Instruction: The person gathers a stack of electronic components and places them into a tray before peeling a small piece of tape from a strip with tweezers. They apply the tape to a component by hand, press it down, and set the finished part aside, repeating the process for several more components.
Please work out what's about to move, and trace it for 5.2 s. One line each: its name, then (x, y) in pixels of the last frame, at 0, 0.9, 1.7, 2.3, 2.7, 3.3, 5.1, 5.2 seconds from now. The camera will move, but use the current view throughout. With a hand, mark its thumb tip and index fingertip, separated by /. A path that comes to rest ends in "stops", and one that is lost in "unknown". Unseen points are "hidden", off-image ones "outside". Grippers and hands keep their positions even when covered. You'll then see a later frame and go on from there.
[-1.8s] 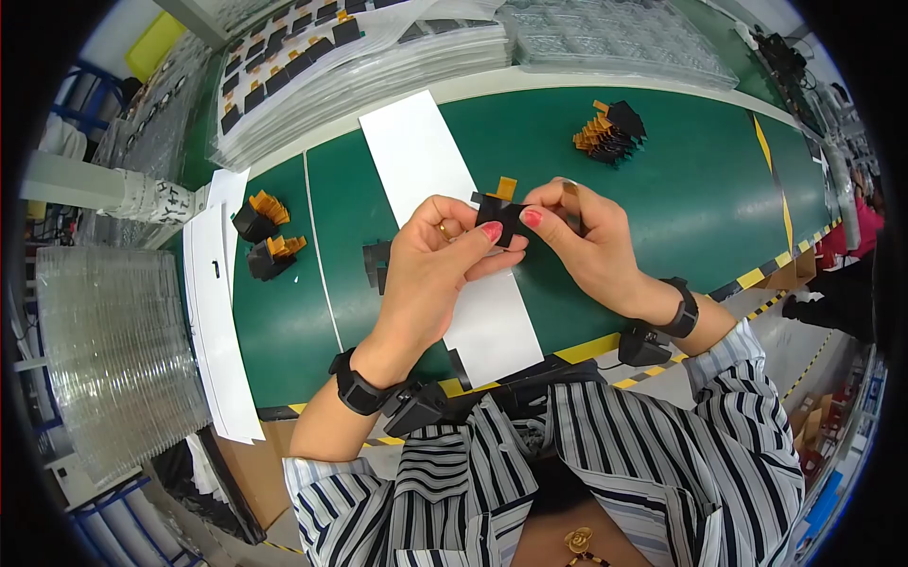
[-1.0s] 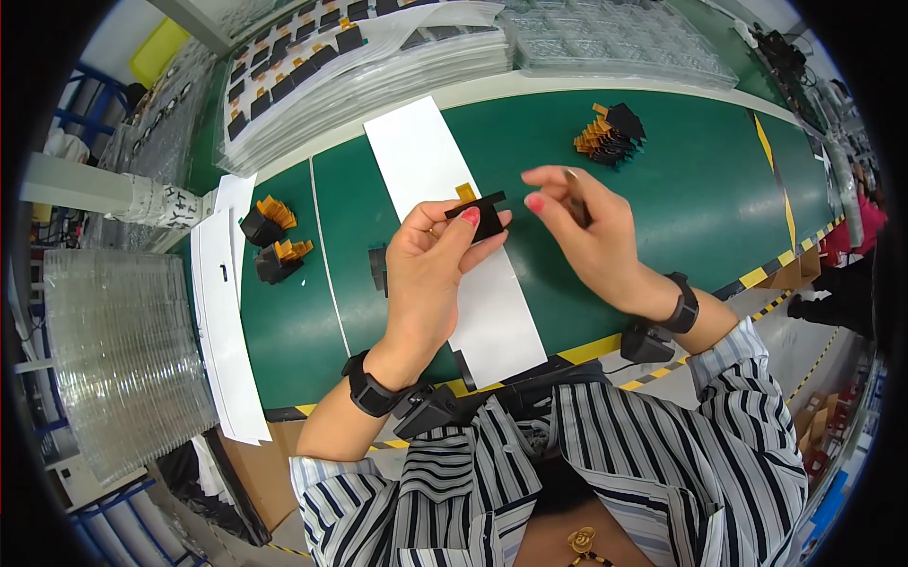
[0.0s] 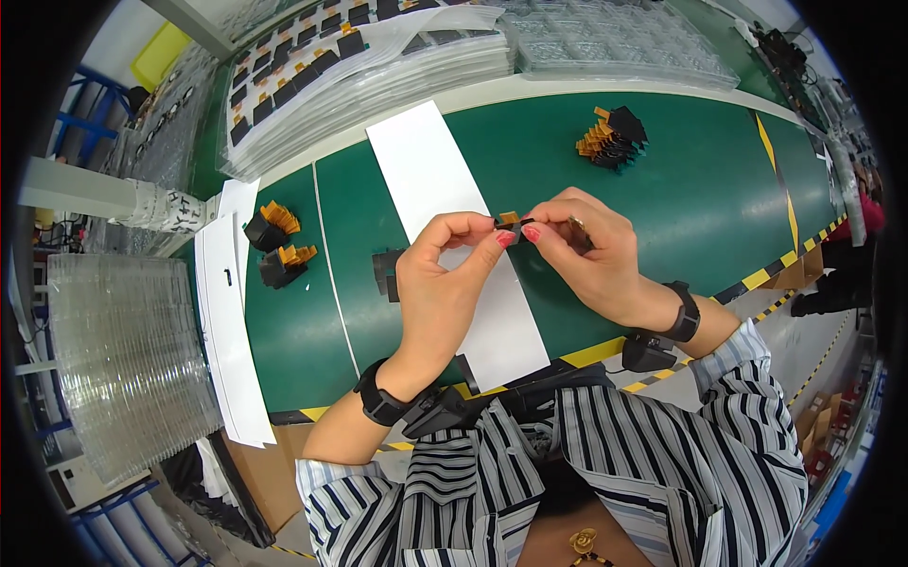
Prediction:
black component with orange flex tab: (511, 228) (632, 123) hidden hidden hidden hidden hidden hidden
metal tweezers: (579, 234) (649, 100) (599, 261) (615, 256) stops
stack of black components with orange tabs: (611, 137) (611, 137) (611, 137) (621, 142) (605, 137) (589, 123) (594, 114) (594, 113)
left hand: (502, 236)/(491, 229) (498, 238)/(489, 198) (596, 183)/(622, 141) (588, 170)/(630, 123) (588, 160)/(611, 95) (589, 142)/(589, 79) (600, 148)/(591, 66) (602, 149)/(590, 66)
right hand: (536, 228)/(535, 221) (628, 112)/(625, 99) (607, 275)/(605, 246) (623, 188)/(629, 157) (621, 171)/(625, 134) (608, 133)/(604, 90) (614, 113)/(605, 78) (618, 105)/(607, 77)

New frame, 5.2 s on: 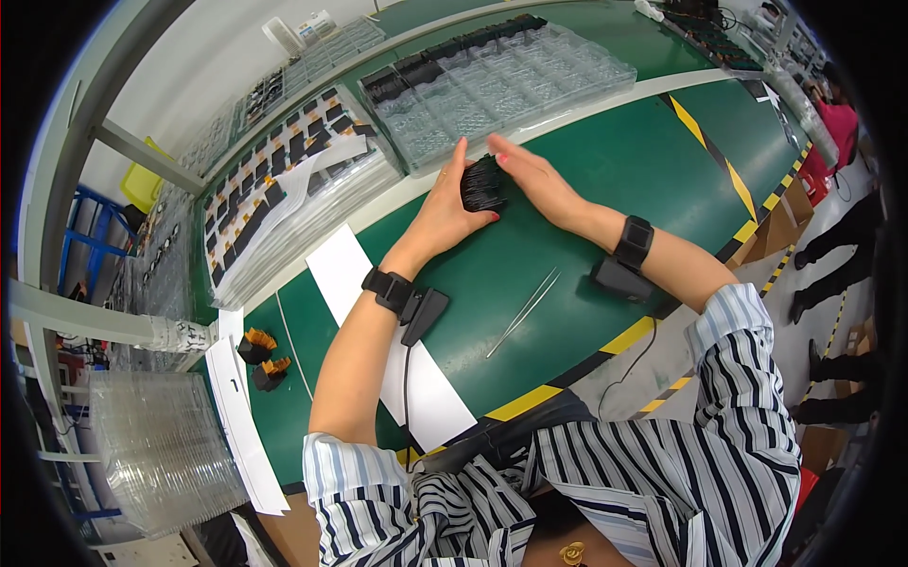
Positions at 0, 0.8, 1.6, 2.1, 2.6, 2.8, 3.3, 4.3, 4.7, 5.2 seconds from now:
stack of black components with orange tabs: (482, 184) (482, 187) (476, 190) (480, 193) (475, 191) (481, 191) (481, 188) (481, 200) (472, 197) (469, 199)
left hand: (496, 216)/(465, 142) (497, 215)/(468, 154) (501, 217)/(459, 148) (501, 216)/(467, 148) (503, 215)/(459, 148) (501, 218)/(458, 151) (503, 217)/(462, 150) (494, 237)/(455, 138) (448, 172)/(428, 150) (437, 170)/(430, 153)
right hand: (497, 170)/(485, 144) (502, 176)/(496, 145) (490, 214)/(473, 177) (491, 200)/(474, 157) (490, 177)/(478, 150) (500, 169)/(494, 145) (494, 150)/(477, 141) (495, 224)/(463, 165) stops

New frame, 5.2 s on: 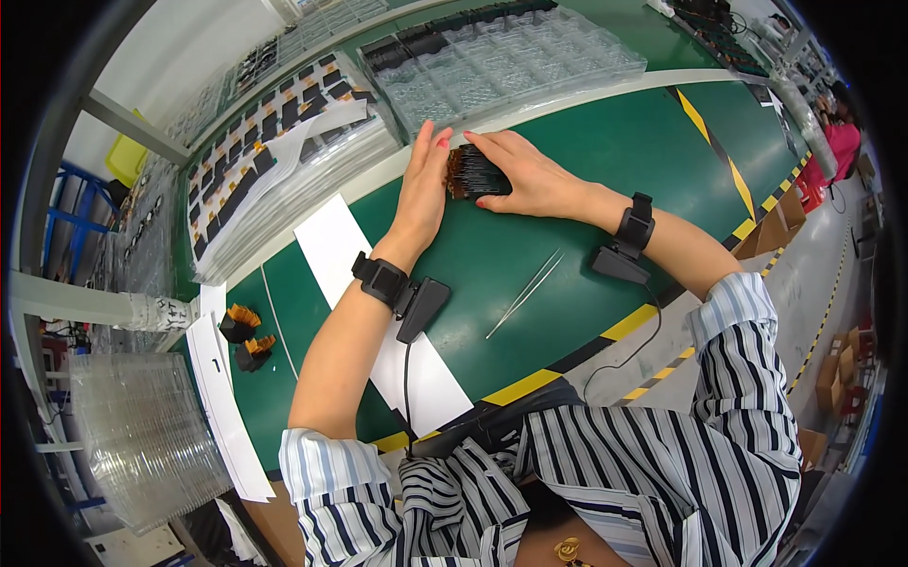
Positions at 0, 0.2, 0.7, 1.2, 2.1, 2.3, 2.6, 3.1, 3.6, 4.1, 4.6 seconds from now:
stack of black components with orange tabs: (475, 172) (473, 169) (474, 14) (442, 23) (432, 35) (439, 34) (432, 41) (453, 34) stops
black component with orange flex tab: hidden hidden hidden hidden hidden hidden hidden hidden hidden (446, 21) (493, 158)
left hand: (439, 141)/(431, 123) (436, 140)/(430, 123) (445, 149)/(438, 129) (453, 151)/(449, 129) (454, 150)/(446, 128) (457, 150)/(447, 124) (447, 156)/(436, 131) (455, 153)/(443, 126) (455, 158)/(440, 128) (461, 156)/(445, 126) (450, 154)/(431, 126)
right hand: (490, 197)/(468, 131) (486, 197)/(469, 129) (466, 36)/(494, 3) (444, 34)/(476, 15) (450, 33)/(465, 31) (455, 34)/(470, 34) (444, 38)/(457, 40) (483, 22)/(484, 22) (439, 29)/(448, 24) (448, 21)/(449, 16) (522, 164)/(500, 150)

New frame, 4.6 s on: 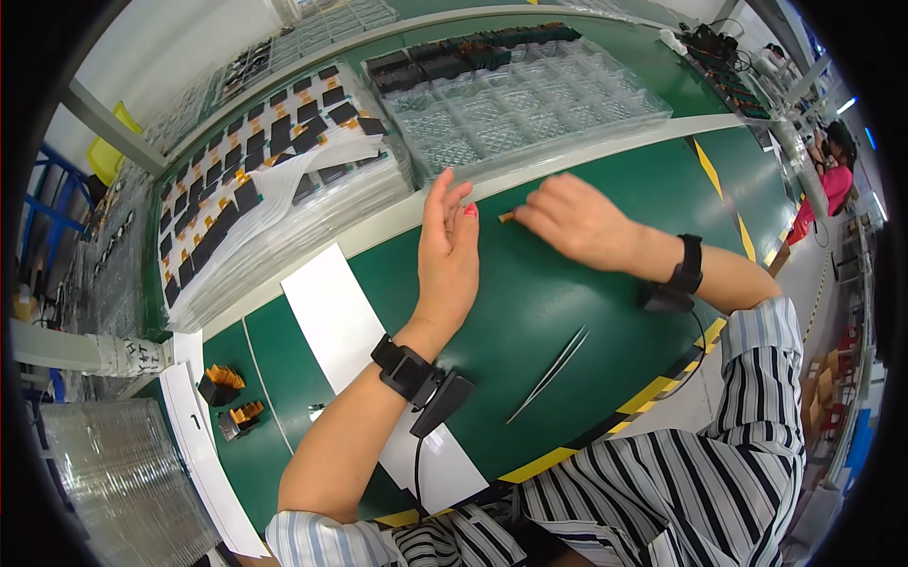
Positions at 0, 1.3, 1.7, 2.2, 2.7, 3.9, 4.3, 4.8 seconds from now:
black component with orange flex tab: (514, 215) (521, 239) stops
left hand: (470, 209)/(447, 171) (453, 65)/(459, 53) (452, 63)/(458, 61) (458, 77)/(454, 61) (457, 73)/(460, 59) (459, 72)/(459, 59) (440, 49)/(445, 45) (472, 75)/(480, 52)
right hand: (544, 224)/(524, 208) (474, 53)/(475, 52) (469, 54)/(478, 57) (483, 58)/(485, 58) (491, 60)/(466, 52) (495, 70)/(483, 55) (482, 69)/(467, 52) (474, 69)/(456, 54)

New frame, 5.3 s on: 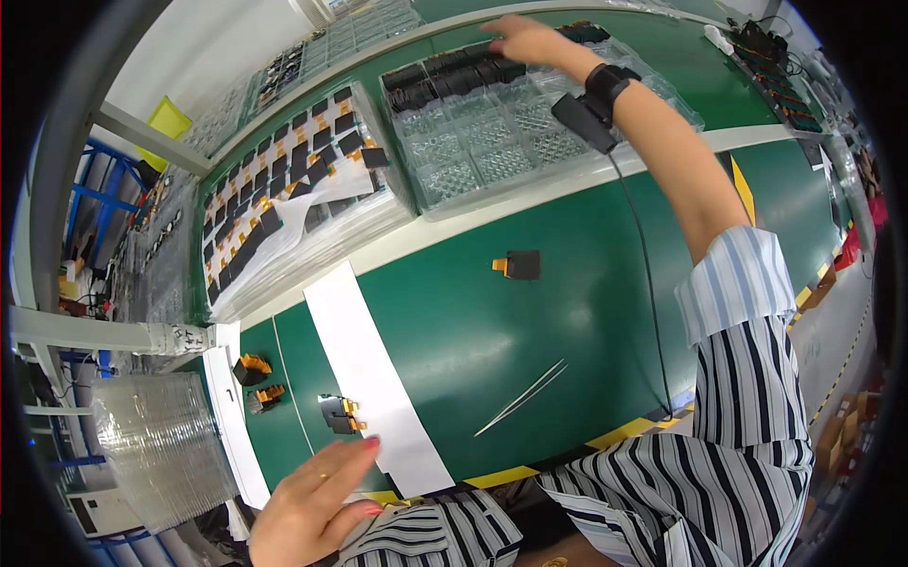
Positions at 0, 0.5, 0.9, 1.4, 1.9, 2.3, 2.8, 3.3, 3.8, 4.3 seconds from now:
black component with orange flex tab: hidden hidden hidden (533, 43) (538, 209) (527, 257) stops
left hand: (387, 505)/(385, 453) (373, 484)/(371, 472) (372, 488)/(373, 476) (376, 486)/(377, 475) (379, 483)/(380, 473) (376, 482)/(378, 472) (377, 483)/(379, 473) (381, 488)/(380, 476) (383, 489)/(381, 477) (389, 489)/(388, 477)
right hand: (503, 46)/(496, 35) (520, 59)/(533, 62) (523, 56)/(539, 63) (534, 42)/(548, 43) (569, 207)/(577, 205) (548, 276)/(548, 262) (529, 60)/(533, 51) (492, 57)/(501, 50) (492, 50)/(502, 39) (523, 52)/(524, 47)

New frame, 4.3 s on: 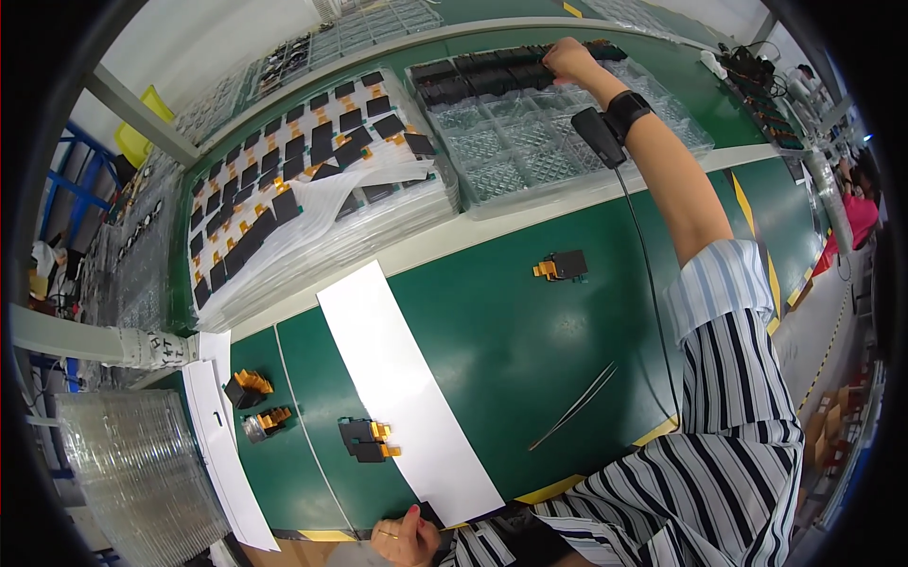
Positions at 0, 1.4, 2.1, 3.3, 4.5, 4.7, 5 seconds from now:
metal tweezers: (575, 407) (575, 407) (575, 407) (575, 407) (494, 458) (479, 466) (513, 453)
white tape backing strip: (402, 397) (402, 397) (402, 397) (402, 397) (411, 417) (433, 409) (451, 420)
left hand: (416, 517)/(418, 505) (408, 514)/(410, 503) (409, 512)/(410, 502) (430, 494)/(424, 491) (362, 434)/(350, 414) (355, 437)/(343, 425) (456, 519)/(457, 507)
right hand: (543, 63)/(544, 58) (546, 74)/(535, 62) (534, 95)/(508, 83) (628, 179)/(611, 166) (485, 438)/(465, 430) (506, 448)/(490, 445) (528, 434)/(524, 437)

